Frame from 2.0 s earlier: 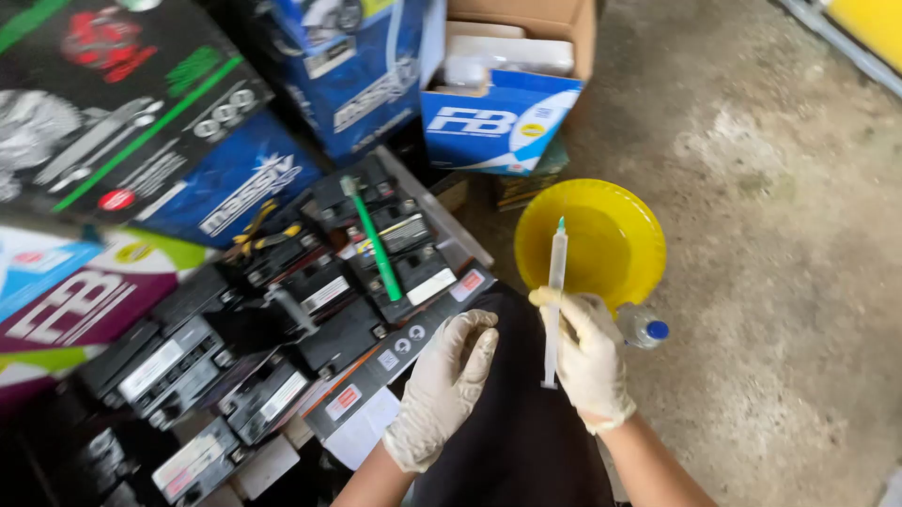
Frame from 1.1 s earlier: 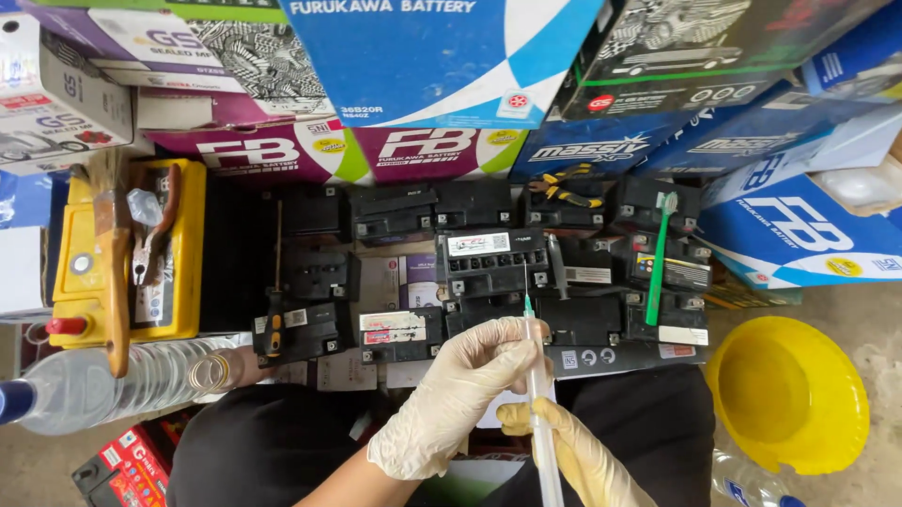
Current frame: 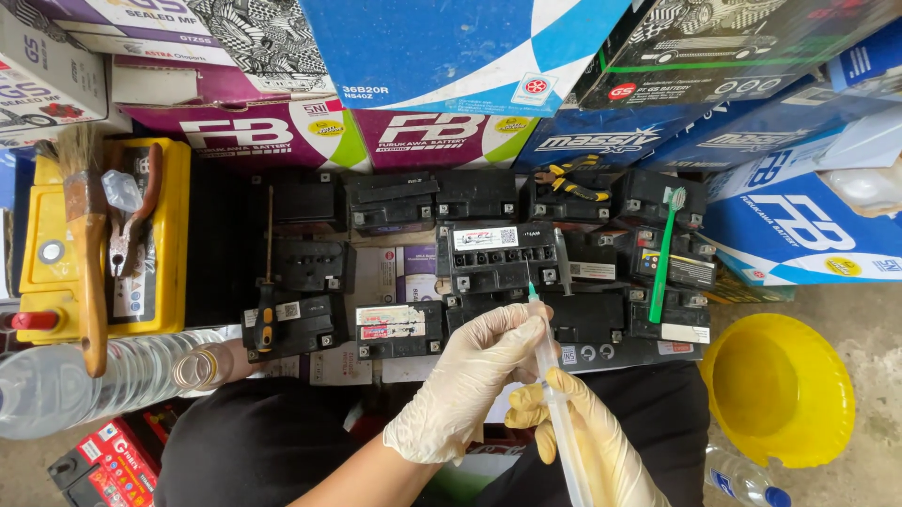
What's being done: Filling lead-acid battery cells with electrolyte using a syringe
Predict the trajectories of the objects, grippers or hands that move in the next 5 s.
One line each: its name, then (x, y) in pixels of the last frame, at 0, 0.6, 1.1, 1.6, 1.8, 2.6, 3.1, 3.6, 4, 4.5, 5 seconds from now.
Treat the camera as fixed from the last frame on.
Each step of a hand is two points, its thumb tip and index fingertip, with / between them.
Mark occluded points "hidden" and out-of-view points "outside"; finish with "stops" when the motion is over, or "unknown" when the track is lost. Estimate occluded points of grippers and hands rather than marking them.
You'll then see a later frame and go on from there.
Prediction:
clear plastic syringe with green needle hub: (554, 387) (585, 361) (586, 353) (596, 337) (601, 331) (606, 313) stops
left hand: (540, 321)/(553, 320) (472, 284)/(447, 239) (531, 291)/(457, 209) (530, 293)/(462, 211) (530, 293)/(462, 212) (529, 293)/(464, 213) stops
right hand: (560, 371)/(516, 396) (677, 499)/(587, 348) (698, 479)/(583, 336) (731, 431)/(594, 324) (743, 410)/(602, 313) (756, 371)/(604, 301) (745, 363)/(601, 303) (747, 363)/(607, 303) (743, 368)/(606, 304) (745, 353)/(606, 301) (743, 352)/(608, 300)

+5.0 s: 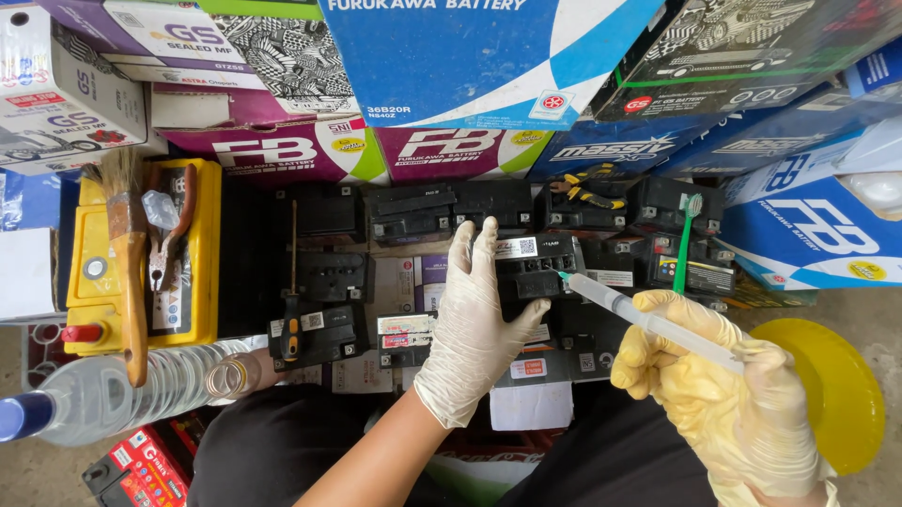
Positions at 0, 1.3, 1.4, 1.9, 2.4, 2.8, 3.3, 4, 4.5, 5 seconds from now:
clear plastic syringe with green needle hub: (634, 315) (633, 311) (633, 311) (629, 311) (623, 305) (621, 305) (625, 305) (633, 310) (609, 305) (610, 307)
left hand: (545, 304)/(487, 220) (545, 304)/(489, 220) (545, 304)/(488, 220) (545, 304)/(488, 221) (545, 305)/(488, 221) (544, 306)/(488, 223) (545, 303)/(490, 220) (582, 317)/(521, 230) (757, 396)/(741, 344) (743, 358)/(726, 350)
right hand: (771, 356)/(632, 306) (753, 336)/(633, 302) (752, 346)/(631, 302) (746, 347)/(621, 305) (738, 336)/(621, 298) (728, 328)/(619, 298) (766, 305)/(629, 299) (858, 325)/(630, 299) (820, 368)/(637, 326) (749, 353)/(650, 329)

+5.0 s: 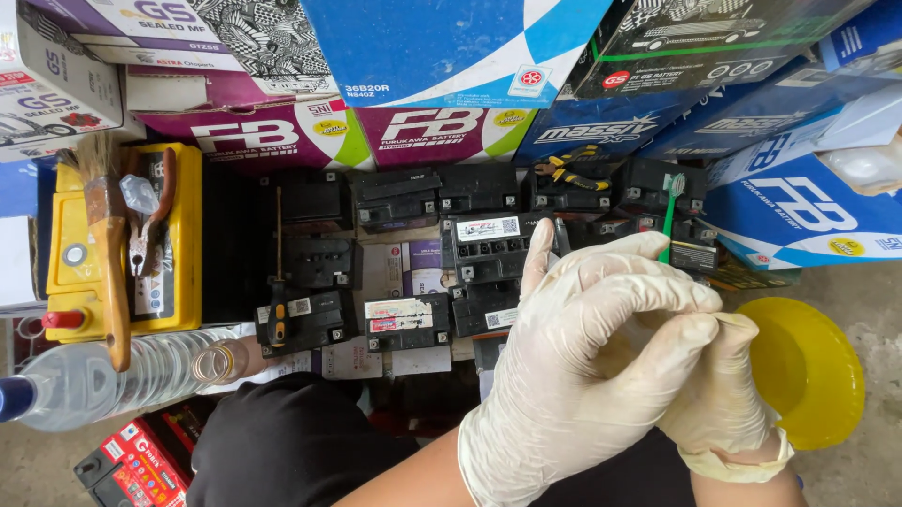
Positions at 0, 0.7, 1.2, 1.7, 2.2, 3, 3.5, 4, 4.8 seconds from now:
left hand: (705, 327)/(690, 320) (705, 352)/(708, 351) (695, 358)/(697, 349) (677, 347)/(713, 329) (652, 323)/(662, 315) (642, 342)/(651, 289) (643, 331)/(638, 338) (547, 262)/(543, 217) (484, 287)/(454, 189)
right hand: (728, 332)/(632, 312) (692, 325)/(638, 312) (700, 327)/(649, 314) (715, 322)/(657, 305) (681, 299)/(608, 280) (691, 295)/(548, 253) (589, 320)/(574, 276) (692, 283)/(593, 262) (655, 296)/(596, 267)

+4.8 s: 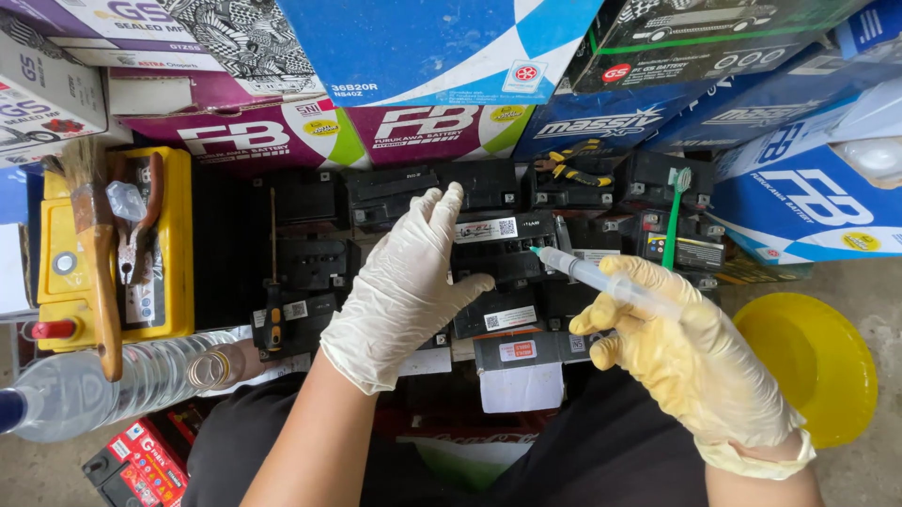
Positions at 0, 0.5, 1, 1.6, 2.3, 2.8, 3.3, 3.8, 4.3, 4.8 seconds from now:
clear plastic syringe with green needle hub: (606, 283) (596, 295) (599, 289) (596, 288) (591, 288) (589, 285) stops
left hand: (486, 286)/(454, 187) (495, 302)/(474, 204) (495, 307)/(474, 205) (496, 304)/(475, 205) (494, 296)/(475, 207) stops
right hand: (664, 300)/(602, 267) (656, 350)/(575, 289) (674, 329)/(587, 289) (662, 322)/(599, 285) (662, 322)/(591, 290) (659, 310)/(595, 294) (662, 305)/(594, 293) (658, 307)/(598, 289) (656, 299)/(594, 292) (641, 291)/(597, 295)

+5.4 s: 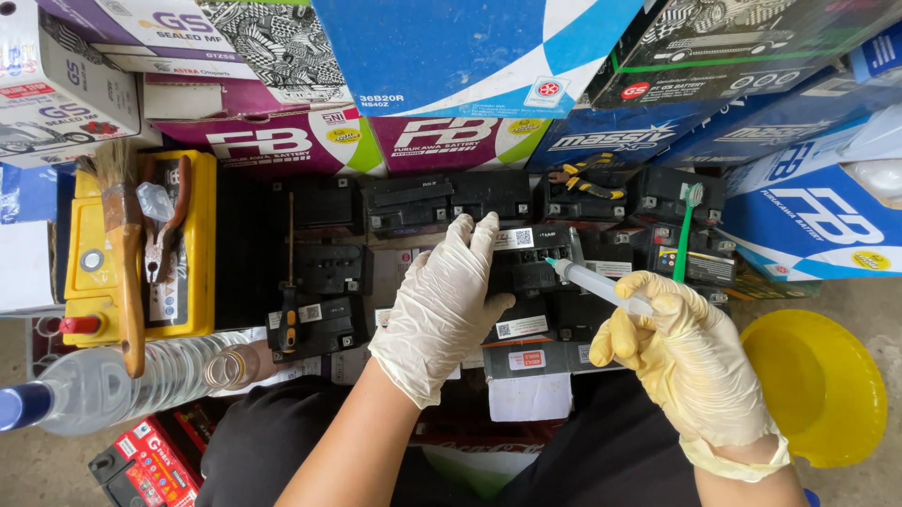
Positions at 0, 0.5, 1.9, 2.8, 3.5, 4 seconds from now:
clear plastic syringe with green needle hub: (602, 287) (602, 285) (621, 296) (815, 425) (809, 420) (791, 398)
left hand: (507, 304)/(492, 218) (509, 303)/(492, 217) (518, 320)/(488, 210) (793, 490)/(777, 423) (784, 440)/(744, 424) (789, 417)/(749, 416)
right hand: (650, 300)/(616, 301) (660, 293)/(619, 291) (639, 328)/(623, 297) (772, 448)/(776, 418) (789, 437)/(790, 422) (761, 415)/(758, 391)

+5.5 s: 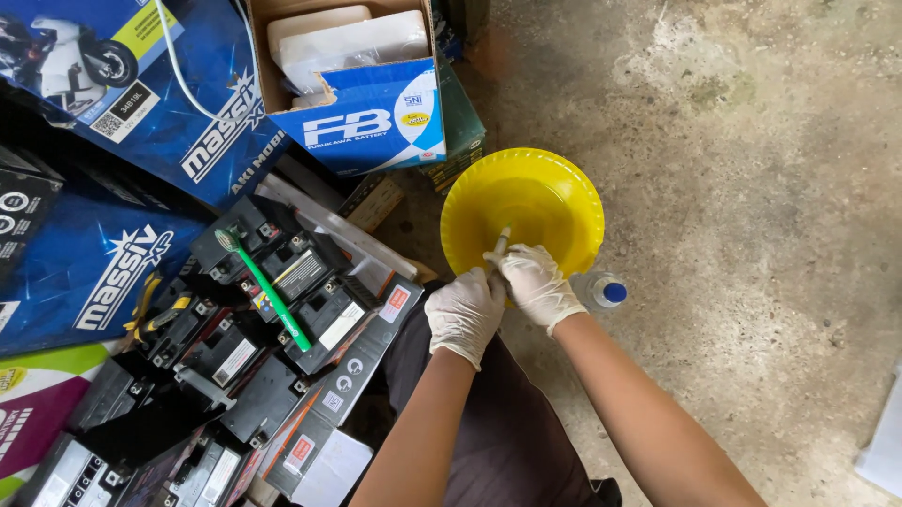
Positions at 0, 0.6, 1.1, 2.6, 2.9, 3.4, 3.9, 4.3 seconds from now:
right hand: (494, 273)/(504, 275) (496, 272)/(500, 273) (497, 268)/(496, 263) (504, 258)/(503, 245) (498, 252)/(506, 248) (507, 259)/(505, 244) stops

